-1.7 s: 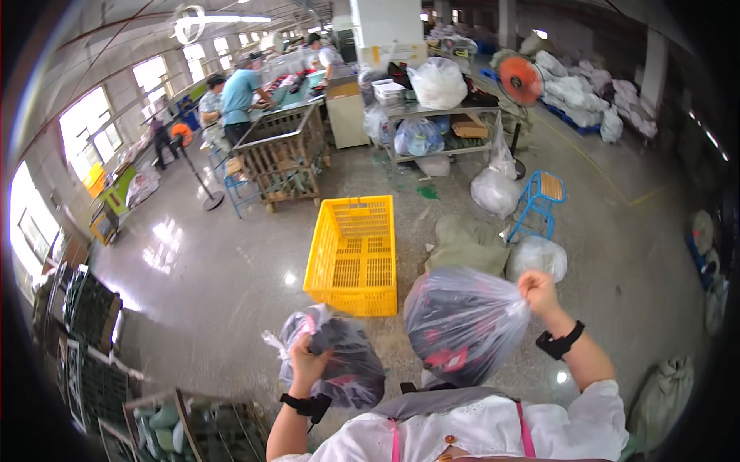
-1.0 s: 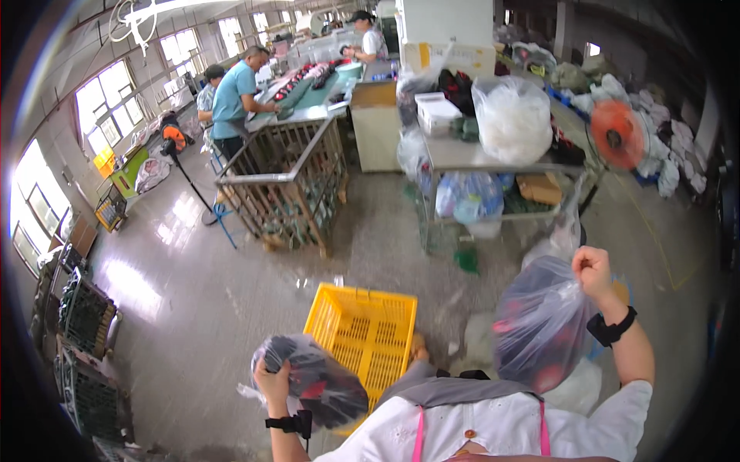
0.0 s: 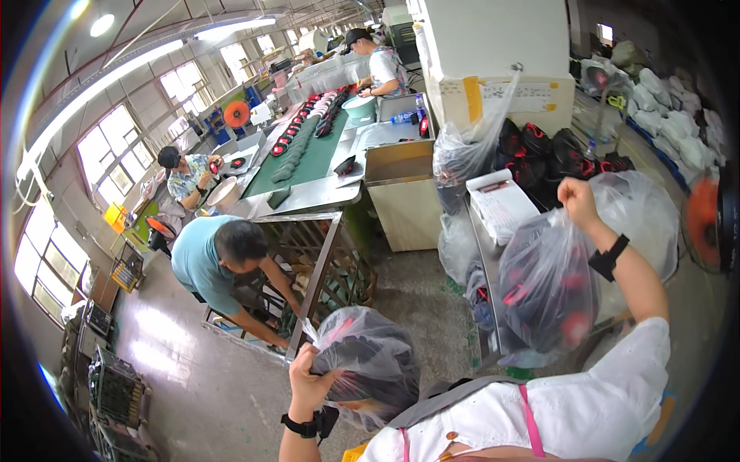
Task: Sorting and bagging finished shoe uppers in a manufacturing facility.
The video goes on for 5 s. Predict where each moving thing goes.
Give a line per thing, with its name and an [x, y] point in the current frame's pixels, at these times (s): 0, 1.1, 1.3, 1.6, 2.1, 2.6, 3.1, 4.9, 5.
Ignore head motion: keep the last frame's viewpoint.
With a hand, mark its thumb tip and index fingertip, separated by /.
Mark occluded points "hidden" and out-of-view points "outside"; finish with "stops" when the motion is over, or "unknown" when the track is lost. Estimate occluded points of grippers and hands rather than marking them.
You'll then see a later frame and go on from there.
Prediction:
knotted clear plastic bag of shoe uppers: [364, 360] [307, 130] [325, 149] [318, 137] [327, 140] [328, 127] [317, 128] [307, 131] [310, 138]
left hand: [344, 373]/[322, 362] [328, 145]/[328, 142] [349, 185]/[349, 179] [325, 163]/[320, 160] [321, 165]/[307, 154] [330, 156]/[328, 154] [324, 139]/[324, 138] [270, 170]/[270, 170] [272, 180]/[272, 180]
right hand: [570, 199]/[565, 200] [414, 114]/[410, 112] [380, 133]/[379, 134] [384, 150]/[367, 151] [370, 170]/[364, 171] [334, 139]/[332, 138] [327, 131]/[326, 134] [345, 150]/[345, 151] [352, 153]/[353, 154]

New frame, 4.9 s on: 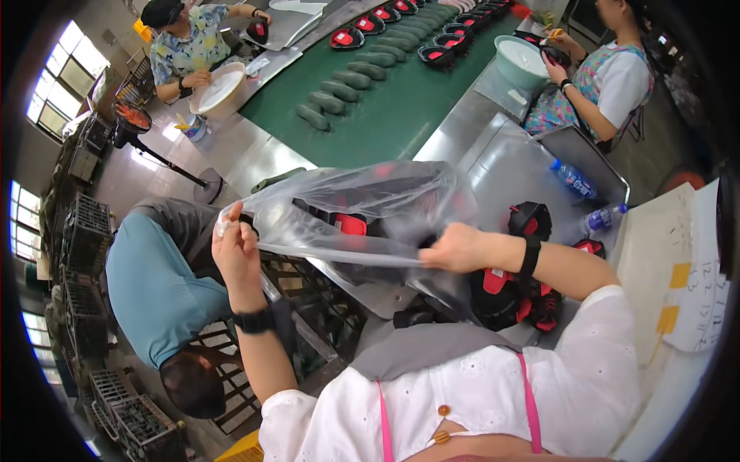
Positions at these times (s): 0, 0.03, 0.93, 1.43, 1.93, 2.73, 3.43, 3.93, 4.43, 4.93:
knotted clear plastic bag of shoe uppers: [364, 225] [364, 227] [395, 217] [392, 203] stops
black and red shoe upper: hidden hidden [395, 204] [360, 219] [378, 244] [344, 228] [369, 165] [252, 82] [270, 88] [270, 88]
black and red shoe upper: hidden hidden hidden hidden hidden hidden [352, 181] [352, 181] [364, 180] [385, 204]
left hand: [240, 227]/[241, 225] [246, 235]/[247, 233] [333, 245]/[337, 239] [294, 247]/[286, 222] [359, 261]/[348, 226] [363, 245]/[352, 215] [405, 233]/[388, 188] [268, 89]/[257, 95] [343, 196]/[336, 188] [368, 243]/[377, 205]
right hand: [435, 255]/[435, 250] [444, 260]/[444, 256] [400, 174]/[398, 168] [385, 196]/[376, 175] [404, 232]/[387, 212] [398, 251]/[400, 199] [401, 215]/[408, 169] [403, 218]/[393, 203] [354, 239]/[354, 185] [397, 213]/[393, 195]

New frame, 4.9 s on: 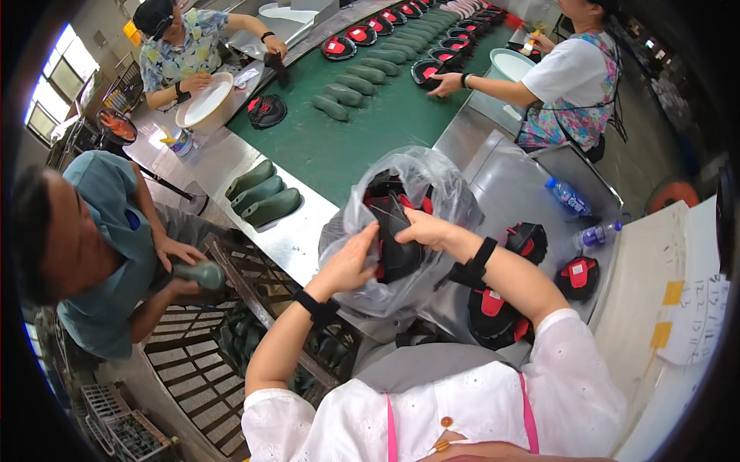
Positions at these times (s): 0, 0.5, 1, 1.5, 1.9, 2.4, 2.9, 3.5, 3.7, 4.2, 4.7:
black and red shoe upper: [393, 231] [379, 213] [417, 200] [468, 174] [433, 135] stops
black and red shoe upper: hidden hidden [363, 220] [396, 200] [370, 194] [376, 194] [345, 198] [339, 234] [346, 233] [380, 147] hidden
black and red shoe upper: hidden hidden hidden hidden [396, 232] [390, 231] [439, 217] [401, 241] [416, 224] [498, 181] [478, 185]
left hand: [371, 268]/[382, 229] [369, 269]/[379, 236] [362, 218]/[363, 185] [373, 203]/[375, 179] [367, 236]/[373, 198] [360, 210]/[369, 182] [324, 189]/[321, 192] [369, 216]/[377, 206] [364, 188]/[379, 179] [369, 145]/[374, 143] [392, 243]/[399, 224]
right hand: [401, 237]/[395, 217] [389, 228]/[392, 206] [456, 181]/[431, 161] [490, 161]/[467, 150] [462, 126]/[454, 123] [396, 220]/[397, 200] [463, 220]/[451, 206] [438, 209]/[413, 202] [451, 198]/[430, 200] [523, 187]/[521, 185] [443, 254]/[441, 249]

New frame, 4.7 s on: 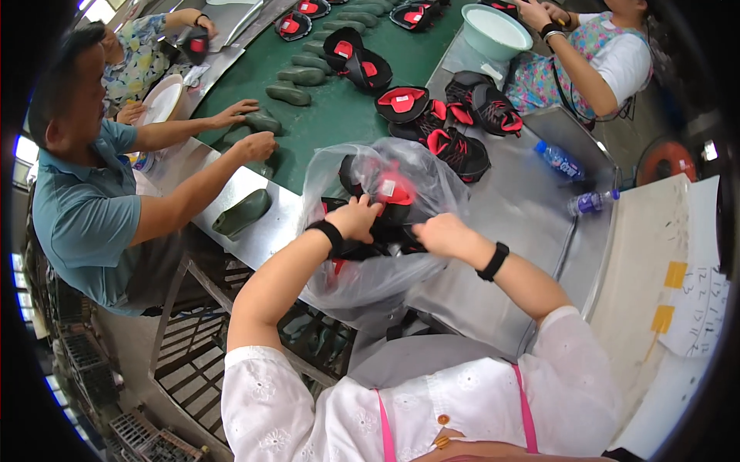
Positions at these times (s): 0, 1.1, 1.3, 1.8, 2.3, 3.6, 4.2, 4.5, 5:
knotted clear plastic bag of shoe uppers: [382, 225] [414, 260] [403, 267] [415, 267] stops
black and red shoe upper: hidden [401, 226] [371, 183] [326, 174] [363, 226] [430, 220] [487, 184] [514, 189] [523, 195]
black and red shoe upper: hidden hidden [390, 222] [377, 159] [408, 180] [286, 202] [378, 152] [415, 163] [235, 72]
black and red shoe upper: hidden [446, 198] [418, 174] stops
left hand: [373, 233]/[378, 210] [380, 237]/[399, 216] [356, 216]/[358, 195] [316, 208]/[321, 187] [327, 264]/[361, 213] [293, 246]/[258, 211] [349, 158]/[348, 115] [406, 165]/[413, 134] [230, 75]/[223, 82]
right hand: [430, 240]/[427, 234] [487, 216]/[478, 195] [475, 236]/[468, 219] [412, 236]/[414, 207] [401, 241]/[400, 199] [465, 213]/[443, 202] [538, 186]/[523, 174] [541, 179]/[529, 169] [463, 191]/[453, 183]

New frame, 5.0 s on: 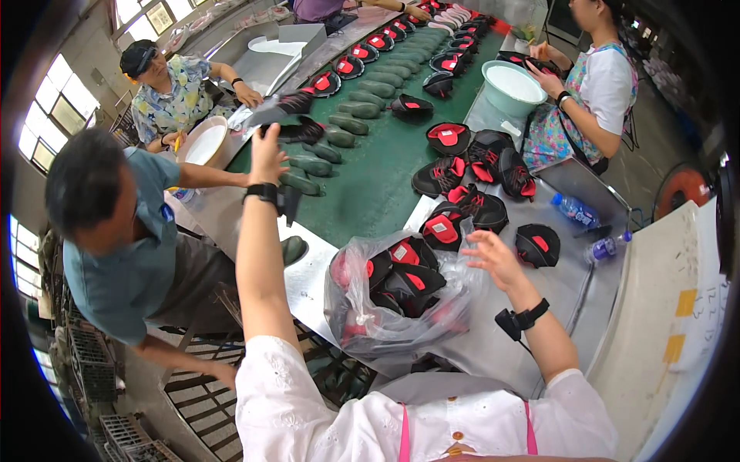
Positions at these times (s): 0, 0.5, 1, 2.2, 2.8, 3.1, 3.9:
knotted clear plastic bag of shoe uppers: [399, 291] [400, 295] [414, 288] [409, 298] stops
black and red shoe upper: [289, 121] [309, 120] stops
black and red shoe upper: [443, 228] [443, 228] [456, 224] [523, 251] [523, 269] stops
black and red shoe upper: [410, 281] [414, 279] [400, 273] [398, 246] [367, 248] [334, 177] [356, 184]
left hand: [285, 124]/[277, 128] [415, 305]/[416, 277] [390, 293]/[396, 270] [378, 266]/[377, 242] [364, 256]/[355, 239] [322, 208]/[324, 194] [353, 216]/[361, 207]
right hand: [484, 241]/[476, 234] [462, 256]/[464, 244] [485, 225]/[482, 224] [527, 281]/[525, 268] [458, 286]/[454, 285] [486, 291]/[478, 285] [436, 228]/[431, 221]

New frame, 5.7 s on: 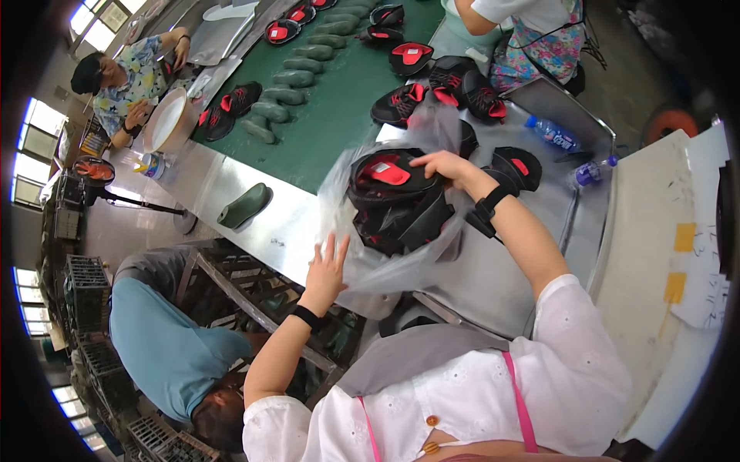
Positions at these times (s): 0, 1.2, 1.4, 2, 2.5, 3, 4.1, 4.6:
black and red shoe upper: [393, 176] [354, 180] [333, 180] [284, 111] [246, 109] stops
black and red shoe upper: hidden hidden [396, 176] [394, 240] [387, 222] [403, 229] [422, 243] [445, 196]
black and red shoe upper: hidden hidden hidden hidden hidden hidden [390, 188] [406, 152]
left hand: [348, 291]/[344, 240] [346, 202]/[348, 188] [343, 220]/[346, 192] [268, 112]/[275, 108] [365, 220]/[368, 193] [394, 269]/[396, 238] [350, 208]/[376, 191] [385, 165]/[399, 160]
right hand: [425, 179]/[408, 166] [383, 201]/[384, 153] [405, 192]/[387, 177] [388, 196]/[390, 159] [402, 223]/[385, 200] [413, 267]/[391, 236] [437, 207]/[416, 206] [490, 161]/[464, 157]

